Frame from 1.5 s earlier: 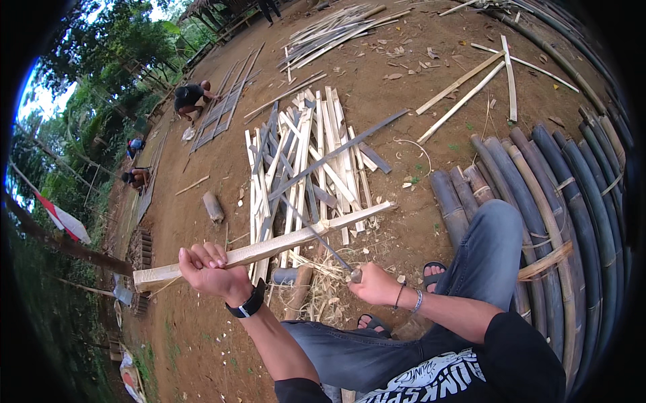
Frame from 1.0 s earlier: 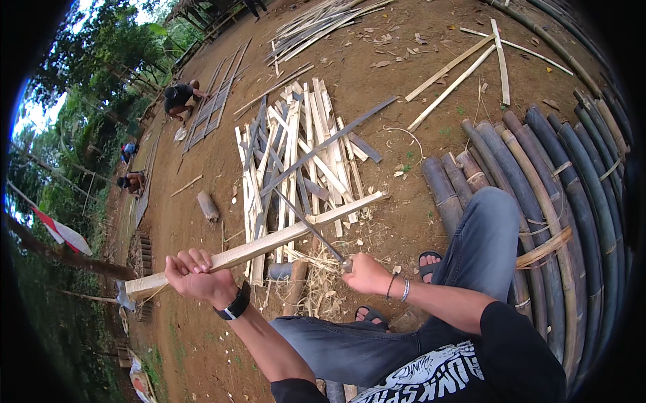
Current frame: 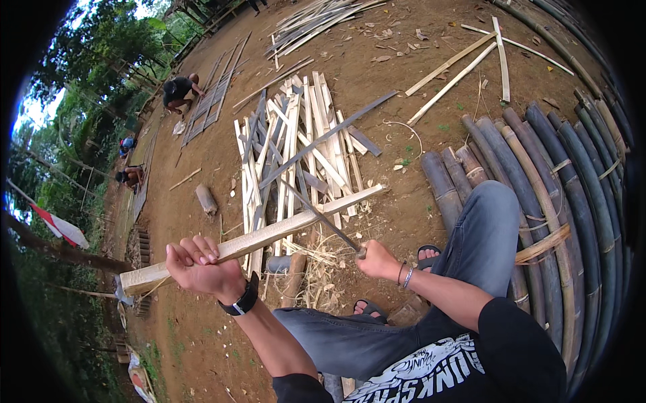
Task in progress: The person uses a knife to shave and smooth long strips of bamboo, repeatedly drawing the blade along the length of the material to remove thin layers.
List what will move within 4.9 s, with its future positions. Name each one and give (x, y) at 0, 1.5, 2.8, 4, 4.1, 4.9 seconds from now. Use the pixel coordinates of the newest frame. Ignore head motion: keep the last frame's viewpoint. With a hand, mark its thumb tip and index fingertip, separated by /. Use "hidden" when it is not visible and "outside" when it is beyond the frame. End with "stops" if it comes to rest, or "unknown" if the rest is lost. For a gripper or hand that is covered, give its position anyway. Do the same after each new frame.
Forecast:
pale bamboo strip: (257, 239) (253, 242) (244, 244) (238, 242) (238, 242) (249, 230)
long knife with wooden handle: (327, 222) (335, 231) (330, 226) (318, 233) (320, 231) (345, 213)
left hand: (162, 252)/(183, 267) (161, 255)/(181, 269) (164, 257)/(186, 273) (159, 255)/(175, 268) (159, 253)/(175, 265) (154, 239)/(170, 253)
right hand: (351, 267)/(359, 272) (360, 270)/(364, 271) (364, 264)/(370, 265) (351, 268)/(357, 270) (356, 259)/(362, 261) (361, 246)/(367, 249)

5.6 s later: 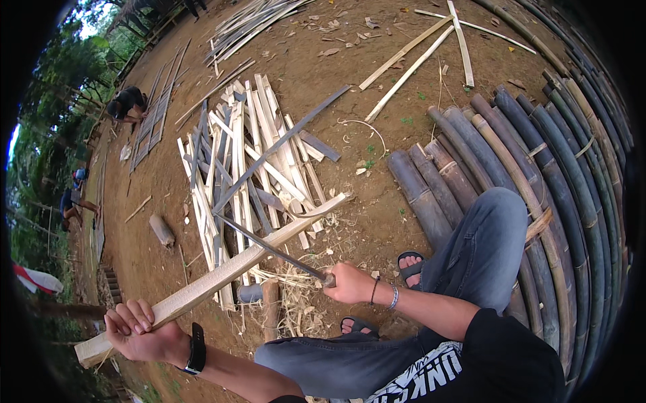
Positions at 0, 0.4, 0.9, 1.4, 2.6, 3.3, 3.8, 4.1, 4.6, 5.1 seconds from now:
pale bamboo strip: (222, 275) (222, 268) (223, 267) (224, 263) (219, 256) (217, 258) (214, 256) (216, 251) (214, 251) (212, 244)
long knife with wooden handle: (277, 252) (298, 237) (296, 234) (317, 230) (357, 203) (293, 230) (296, 233) (324, 209) (308, 217) (313, 218)
left hand: (105, 313)/(128, 329) (100, 304)/(122, 322) (101, 307)/(123, 325) (98, 299)/(119, 318) (92, 280)/(110, 300) (95, 285)/(114, 304) (93, 281)/(111, 300) (91, 276)/(110, 297) (89, 274)/(107, 295) (85, 256)/(100, 279)
right hand: (333, 283)/(340, 281) (338, 272)/(345, 270) (341, 264)/(347, 263) (349, 248)/(356, 247) (370, 229)/(377, 229) (341, 256)/(348, 254) (349, 247)/(356, 246) (352, 242)/(360, 242) (347, 244)/(353, 243) (349, 246)/(358, 245)

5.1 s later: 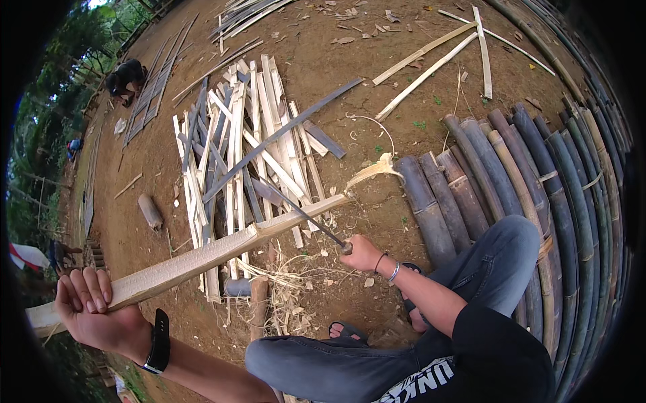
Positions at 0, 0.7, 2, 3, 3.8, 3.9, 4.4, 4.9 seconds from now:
pale bamboo strip: (200, 260) (204, 251) (204, 299) (227, 305) (220, 351) (220, 355) (215, 344) (212, 346)
long knife with wooden handle: (311, 220) (357, 206) (316, 237) (280, 259) (330, 214) (304, 233) (302, 228) (299, 230)
left hand: (59, 276)/(77, 303) (57, 271)/(75, 298) (100, 338)/(120, 348) (173, 350)/(186, 356) (187, 387)/(202, 386) (196, 396)/(210, 391) (173, 389)/(188, 377) (135, 401)/(146, 397)
right hand: (346, 253)/(355, 252) (363, 239)/(368, 238) (345, 278)/(355, 277) (322, 287)/(333, 286) (351, 265)/(363, 269) (348, 276)/(363, 278) (341, 271)/(353, 267) (341, 275)/(352, 266)

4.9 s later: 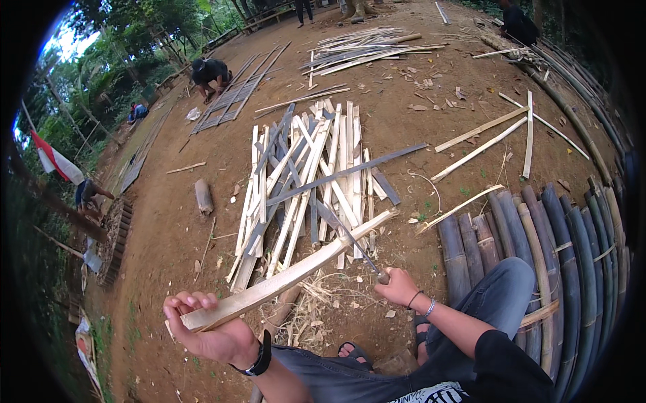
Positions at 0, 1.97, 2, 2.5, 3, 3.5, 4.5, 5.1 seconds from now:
pale bamboo strip: (288, 277) (346, 245) (346, 244) (349, 244) (341, 245) (346, 244) (300, 284) (275, 272)
long knife with wooden handle: (354, 242) (348, 250) (353, 248) (397, 225) (365, 236) (403, 211) (372, 243) (363, 241)
left hand: (166, 307)/(184, 307) (263, 290)/(272, 302) (264, 290)/(273, 301) (262, 284)/(271, 297) (258, 284)/(266, 296) (265, 284)/(274, 297) (195, 316)/(212, 330) (184, 293)/(190, 270)
right hand: (377, 285)/(387, 282) (398, 281)/(402, 282) (400, 281)/(403, 281) (410, 267)/(413, 267) (402, 271)/(407, 272) (414, 252)/(419, 254) (392, 281)/(400, 285) (382, 282)/(392, 286)

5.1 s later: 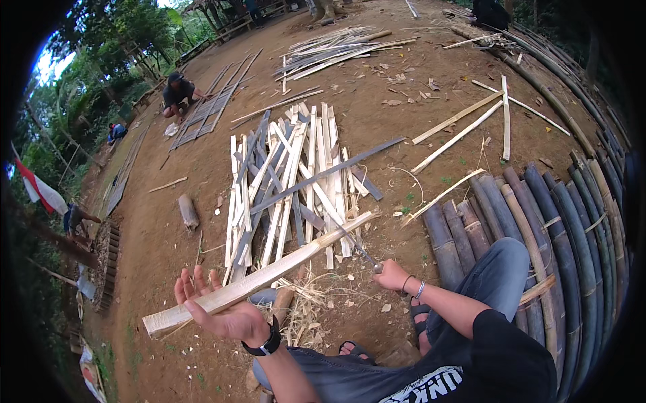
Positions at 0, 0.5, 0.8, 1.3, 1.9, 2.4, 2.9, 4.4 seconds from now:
pale bamboo strip: (264, 276) (264, 292) (262, 295) (259, 285) (258, 290) (259, 296) (259, 304) (264, 307)
long knife with wooden handle: (349, 239) (364, 251) (330, 268) (357, 252) (368, 244) (352, 258) (312, 267) (345, 264)
left hand: (178, 304)/(181, 282) (168, 320)/(199, 328) (161, 328)/(191, 335) (151, 315)/(178, 324) (153, 319)/(180, 328) (159, 341)/(192, 344) (168, 353)/(199, 351) (180, 359)/(214, 355)
right hand: (373, 277)/(384, 280) (375, 286)/(381, 290) (361, 293)/(368, 297) (373, 284)/(378, 286) (383, 272)/(387, 274) (364, 287)/(373, 289) (343, 304)/(350, 305) (359, 296)/(364, 296)

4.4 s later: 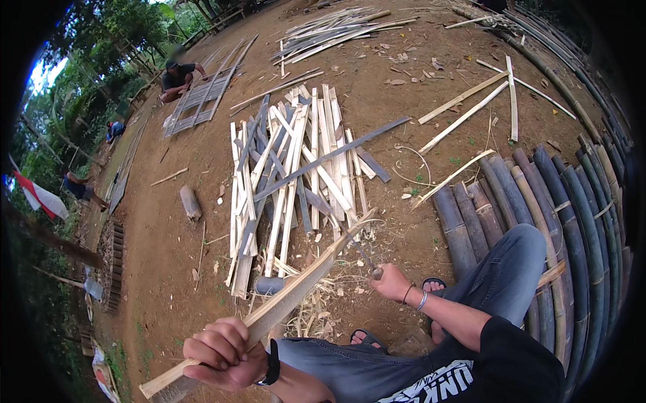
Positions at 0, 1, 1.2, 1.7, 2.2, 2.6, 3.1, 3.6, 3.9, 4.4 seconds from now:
pale bamboo strip: (275, 307) (275, 296) (256, 287) (235, 276) (247, 278) (264, 281) (267, 281) (273, 280) (280, 275) (283, 276)
long knife with wooden handle: (358, 249) (348, 239) (356, 227) (380, 214) (351, 244) (352, 246) (326, 255) (360, 233) (354, 233) (332, 252)
left hand: (185, 372)/(222, 363) (170, 345)/(203, 344) (167, 317)/(188, 320) (170, 296)/(190, 285) (184, 300)/(206, 305) (194, 303)/(215, 314) (196, 308)/(216, 318) (194, 311)/(216, 320) (199, 320)/(218, 327) (203, 324)/(219, 326)
right hand: (374, 283)/(379, 283) (373, 282)/(377, 280) (390, 272)/(396, 267) (422, 237)/(424, 225) (378, 279)/(389, 277) (366, 286)/(375, 289) (362, 291)/(369, 294) (370, 274)/(378, 279) (369, 273)/(376, 276) (364, 282)/(370, 285)

